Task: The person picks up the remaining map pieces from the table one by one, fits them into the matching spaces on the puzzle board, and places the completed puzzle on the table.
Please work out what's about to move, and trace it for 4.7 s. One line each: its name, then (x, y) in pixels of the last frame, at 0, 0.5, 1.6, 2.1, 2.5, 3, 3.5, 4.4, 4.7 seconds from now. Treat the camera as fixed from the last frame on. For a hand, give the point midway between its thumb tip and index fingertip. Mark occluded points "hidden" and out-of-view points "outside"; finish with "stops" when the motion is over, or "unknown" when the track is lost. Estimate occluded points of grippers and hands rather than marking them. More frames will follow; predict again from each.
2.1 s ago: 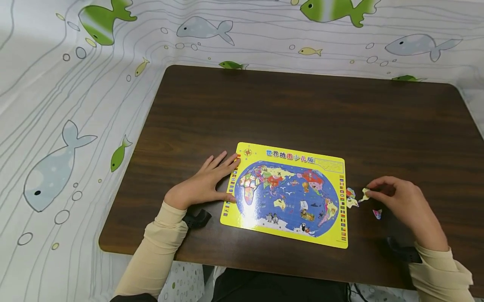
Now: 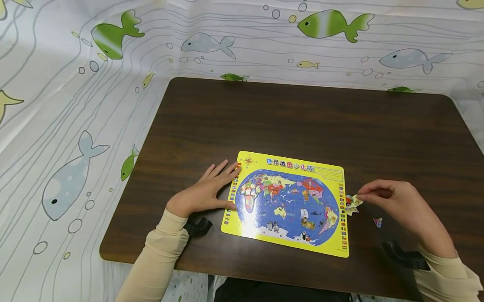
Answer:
pale yellow map piece with thin tail: (355, 201) (344, 204) (337, 209) (335, 209) (332, 209) stops
right hand: (358, 198) (348, 201) (336, 207) (334, 206) (333, 206) (332, 205) (331, 204) (329, 209) (326, 209)

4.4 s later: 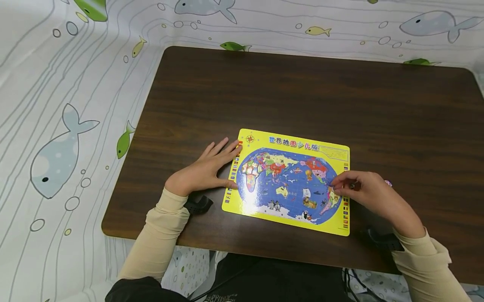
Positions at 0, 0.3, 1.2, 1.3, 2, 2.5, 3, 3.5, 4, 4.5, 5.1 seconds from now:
right hand: (332, 192) (329, 193) (329, 196) (329, 195) (360, 177) (393, 184) (388, 185) (382, 182) stops

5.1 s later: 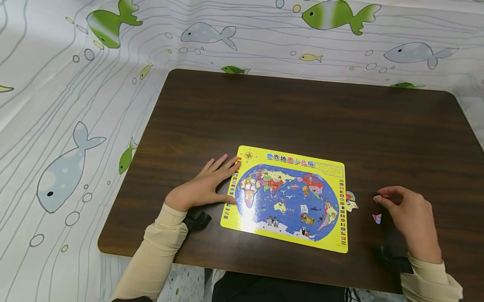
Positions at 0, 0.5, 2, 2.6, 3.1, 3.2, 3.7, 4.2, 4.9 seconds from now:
tiny pink and orange map piece: (377, 199) (375, 199) (329, 205) stops
right hand: (378, 198) (375, 198) (333, 206) (329, 203) (329, 203) (329, 203) (356, 189) (374, 190) (353, 192)

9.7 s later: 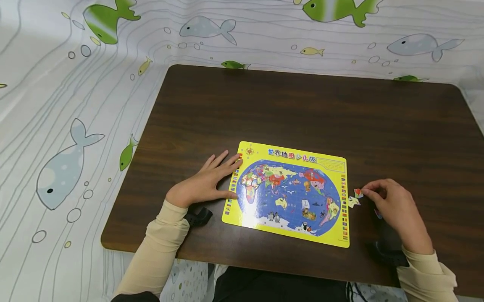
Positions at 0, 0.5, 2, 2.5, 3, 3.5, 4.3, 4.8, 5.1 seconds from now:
red, teal and yellow map piece: (358, 193) (357, 194) (360, 194) (353, 189) (339, 184) (326, 181) (302, 180) (292, 178) (286, 179)
right hand: (363, 192) (360, 196) (362, 192) (355, 187) (341, 182) (327, 180) (303, 179) (293, 177) (287, 177)

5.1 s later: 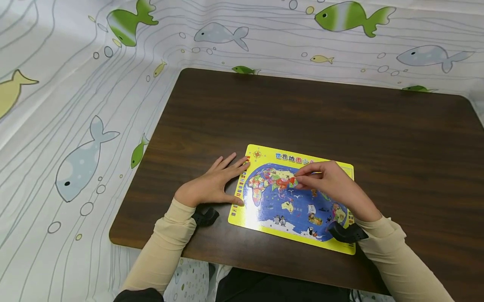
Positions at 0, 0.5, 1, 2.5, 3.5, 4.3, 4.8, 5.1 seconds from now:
red, teal and yellow map piece: (293, 182) (281, 184) (271, 188) (258, 193) stops
right hand: (294, 180) (281, 184) (269, 189) (252, 197) stops

